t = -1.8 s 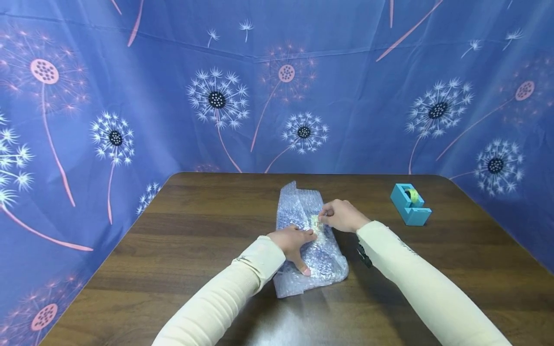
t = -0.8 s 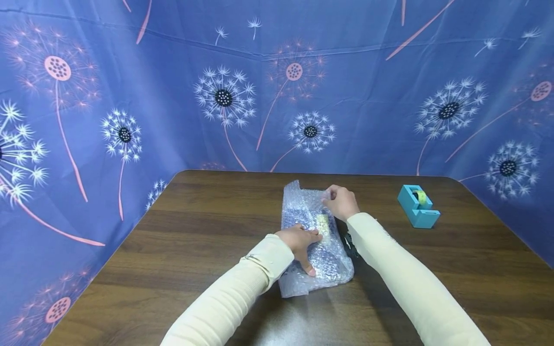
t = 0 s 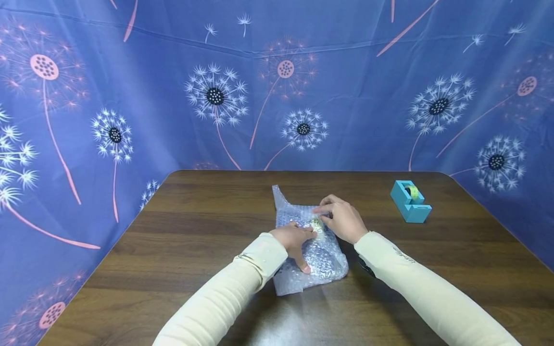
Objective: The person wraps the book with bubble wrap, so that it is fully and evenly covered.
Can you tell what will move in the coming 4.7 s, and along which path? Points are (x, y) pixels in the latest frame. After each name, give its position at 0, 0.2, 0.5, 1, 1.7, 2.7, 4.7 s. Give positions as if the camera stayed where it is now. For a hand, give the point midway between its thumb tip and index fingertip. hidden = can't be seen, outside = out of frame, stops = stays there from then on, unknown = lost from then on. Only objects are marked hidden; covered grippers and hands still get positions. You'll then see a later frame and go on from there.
right hand: (323, 217) (324, 223) (325, 225) (326, 227) (328, 227) (335, 227) (433, 205)

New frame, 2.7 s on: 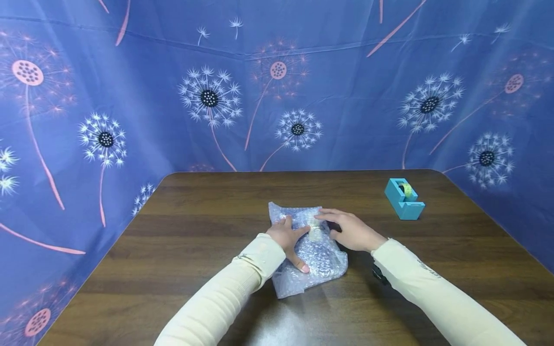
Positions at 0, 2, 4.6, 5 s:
right hand: (330, 225) (426, 201) unknown

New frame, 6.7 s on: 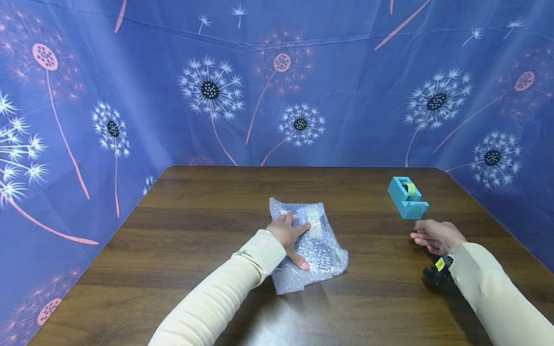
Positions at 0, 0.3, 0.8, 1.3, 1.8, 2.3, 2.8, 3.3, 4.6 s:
strip of clear tape: (402, 214) (392, 215) (375, 217) (320, 212) (310, 218) (314, 230) stops

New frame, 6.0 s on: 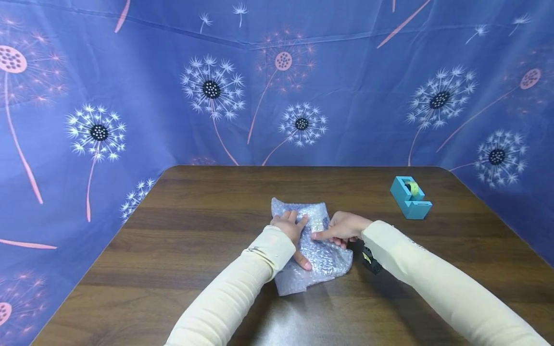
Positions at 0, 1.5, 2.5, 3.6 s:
book in bubble wrap: (311, 245) (311, 245) (319, 234) (324, 224)
left hand: (313, 243) (312, 243) (321, 231) (328, 222)
right hand: (331, 242) (334, 244) (341, 235) (346, 226)

